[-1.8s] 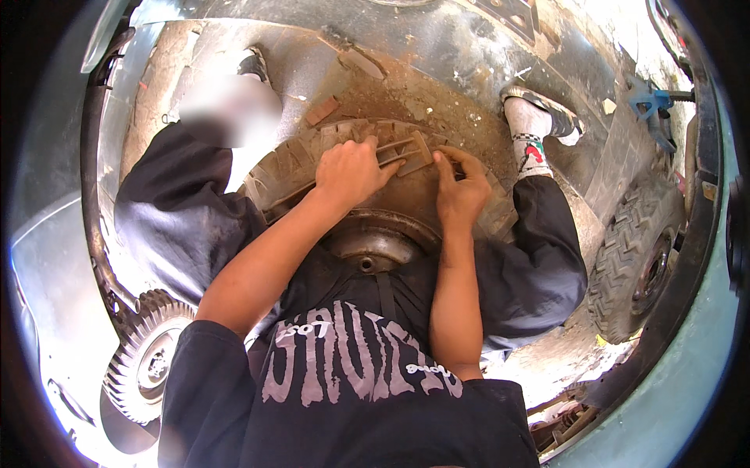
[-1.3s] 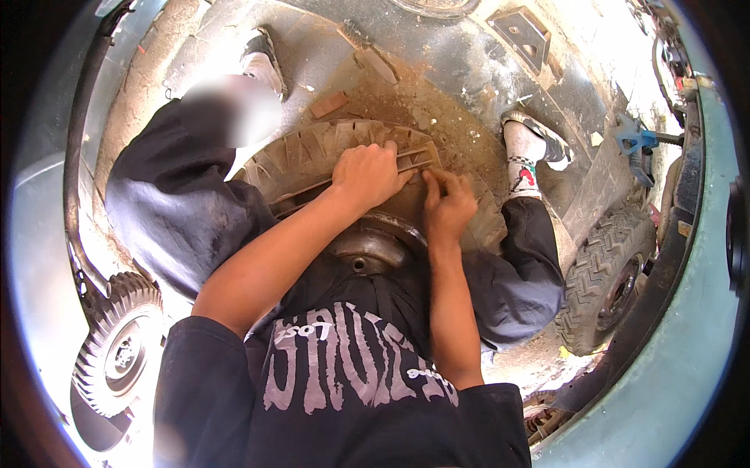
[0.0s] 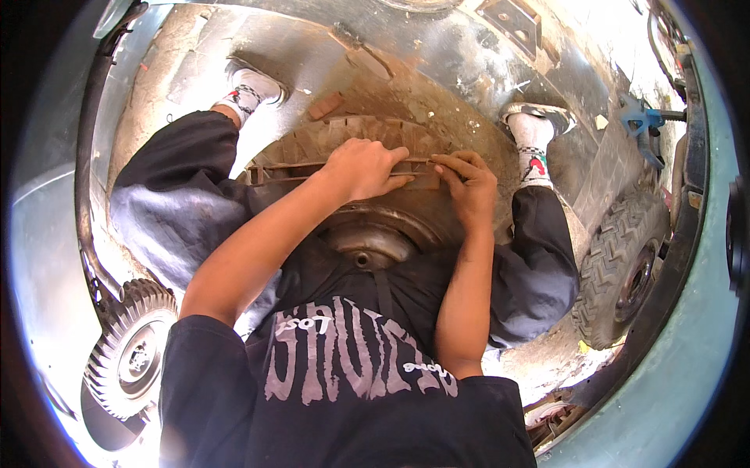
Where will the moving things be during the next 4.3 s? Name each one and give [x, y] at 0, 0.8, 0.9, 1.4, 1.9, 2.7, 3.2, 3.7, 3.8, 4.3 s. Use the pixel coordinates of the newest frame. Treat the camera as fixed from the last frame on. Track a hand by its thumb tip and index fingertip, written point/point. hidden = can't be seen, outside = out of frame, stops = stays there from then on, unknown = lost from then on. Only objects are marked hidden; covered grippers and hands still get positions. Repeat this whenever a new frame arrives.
small piece of sandpaper: [441, 164] [427, 167] [428, 171] [426, 170] [432, 169] [427, 168] [432, 167] [425, 166] [420, 166] [419, 169]
right hand: [440, 168]/[441, 155] [439, 172]/[432, 163] [438, 174]/[428, 165] [448, 173]/[429, 165] [449, 177]/[432, 165] [443, 174]/[429, 165] [442, 174]/[430, 164] [439, 171]/[423, 160] [443, 175]/[427, 165] [440, 170]/[421, 164]

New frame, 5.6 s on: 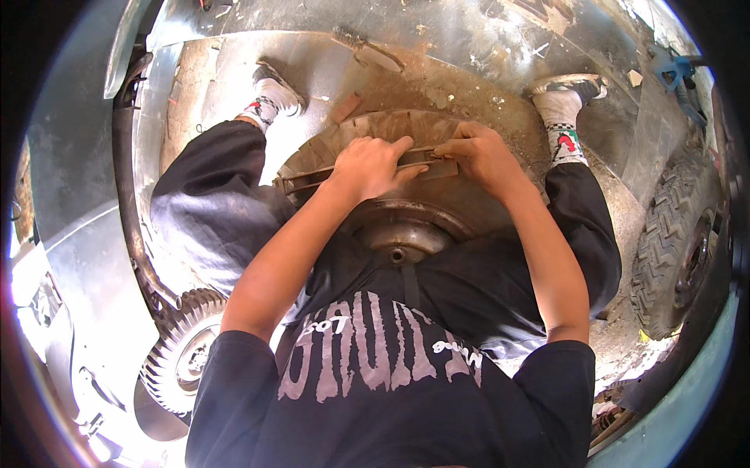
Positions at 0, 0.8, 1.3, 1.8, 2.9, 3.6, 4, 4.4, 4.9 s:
long rusty metal bracket with square end plate: [369, 168] [366, 170] [366, 168] [366, 169] [370, 162] [371, 154] [371, 151] stops
small piece of sandpaper: [437, 153] [436, 152] [442, 151] [449, 153] [476, 118] [452, 121] [464, 138] [452, 141] [477, 121]
left hand: [422, 171]/[401, 149] [417, 171]/[399, 149] [415, 169]/[397, 146] [418, 170]/[397, 146] [420, 164]/[398, 141] [424, 152]/[403, 128] [425, 154]/[403, 134] [428, 151]/[405, 132] [438, 153]/[416, 122]
right hand: [459, 156]/[441, 150] [453, 157]/[445, 148] [451, 150]/[452, 144] [449, 154]/[452, 151] [487, 123]/[477, 107] [450, 121]/[451, 112] [461, 140]/[462, 131] [456, 143]/[463, 135] [473, 121]/[481, 108]

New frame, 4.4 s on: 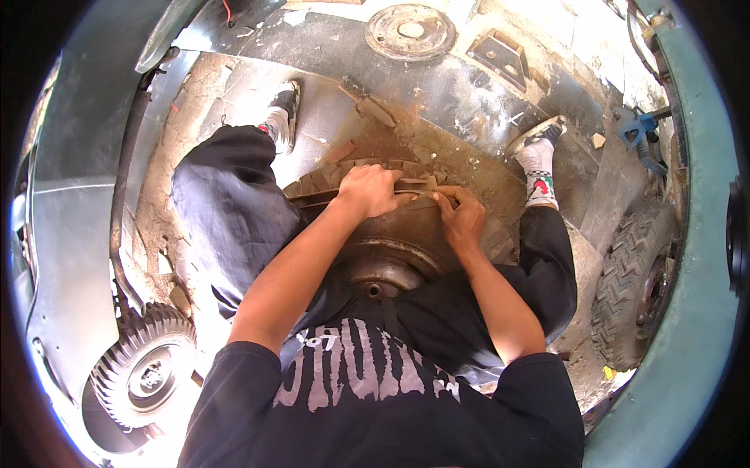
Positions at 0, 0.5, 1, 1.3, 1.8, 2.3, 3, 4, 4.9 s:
long rusty metal bracket with square end plate: [363, 191] [367, 191] [380, 178] [365, 176] [358, 156] [341, 177] [372, 217] [386, 228] [388, 234]
small piece of sandpaper: [435, 192] [457, 176] [527, 188] [544, 190] [584, 231] [533, 199] [533, 217] [421, 177] [420, 169]
left hand: [414, 198]/[395, 180] [423, 200]/[406, 172] [420, 194]/[397, 172] [414, 179]/[392, 157] [386, 159]/[355, 155] [379, 171]/[345, 191] [412, 195]/[389, 223] [385, 251]/[371, 269] [388, 254]/[374, 273]
right hand: [438, 194]/[444, 188] [454, 176]/[462, 165] [522, 190]/[526, 178] [537, 185]/[558, 157] [591, 223]/[619, 202] [546, 184]/[577, 147] [538, 213]/[535, 197] [421, 181]/[428, 168] [421, 163]/[424, 160]

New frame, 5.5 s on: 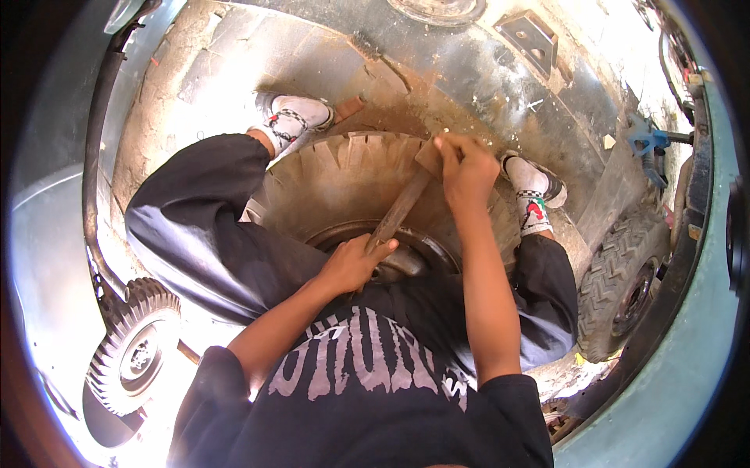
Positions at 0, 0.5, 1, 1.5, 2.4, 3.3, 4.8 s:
left hand: [396, 243]/[376, 258] [395, 244]/[374, 260] [396, 247]/[374, 258] [405, 219]/[387, 229] [405, 221]/[385, 237] stops

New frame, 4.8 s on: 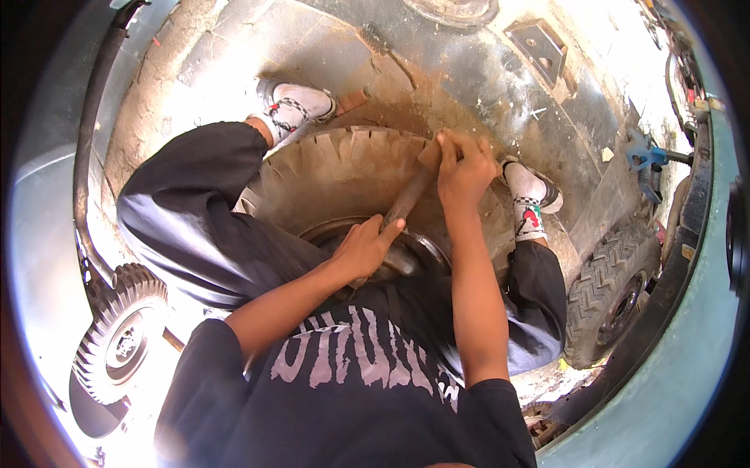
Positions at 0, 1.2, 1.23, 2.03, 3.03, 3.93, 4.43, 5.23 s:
long rusty metal bracket with square end plate: [395, 213] [405, 207] [406, 208] [388, 203] [387, 211] [396, 222] [376, 222] [384, 210]
small piece of sandpaper: [446, 142] [471, 158] [474, 163] [462, 160] hidden hidden hidden [444, 153]
right hand: [438, 140]/[444, 136] [460, 152]/[469, 148] [462, 162]/[472, 157] [456, 160]/[466, 152] [412, 180]/[444, 144] [414, 159]/[452, 130] [396, 189]/[449, 149] [440, 152]/[450, 135]

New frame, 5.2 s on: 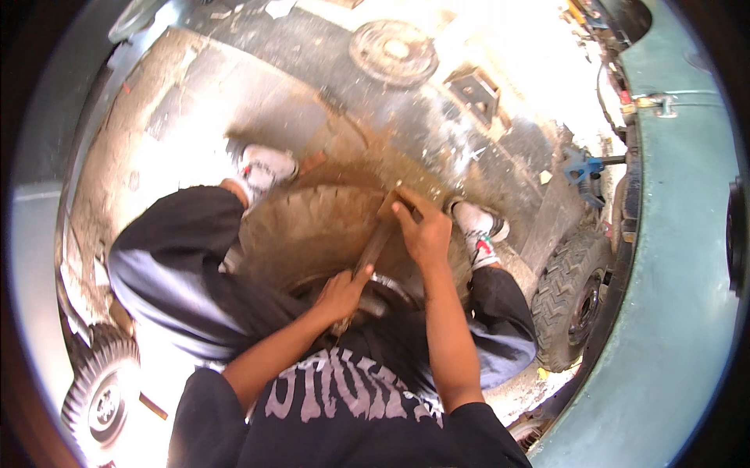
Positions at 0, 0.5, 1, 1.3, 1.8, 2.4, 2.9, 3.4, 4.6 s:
long rusty metal bracket with square end plate: [369, 257] [368, 259] [358, 280] stops
small piece of sandpaper: [404, 206] [426, 225] [410, 233] [387, 246] [378, 248] [374, 255] [377, 252] [375, 258] [378, 242]
left hand: [368, 268]/[350, 282] [368, 267]/[357, 297] [362, 260]/[350, 258] [372, 248]/[375, 239] [372, 249]/[378, 242] [368, 250]/[369, 247] [376, 262]/[371, 251] [371, 256]/[367, 245] [377, 255]/[367, 236]
right hand: [401, 206]/[408, 190] [441, 221]/[432, 217] [409, 231]/[406, 227] [390, 240]/[391, 229] [387, 243]/[384, 232] [380, 248]/[380, 236] [382, 248]/[380, 240] [380, 250]/[378, 242] [389, 253]/[390, 237]

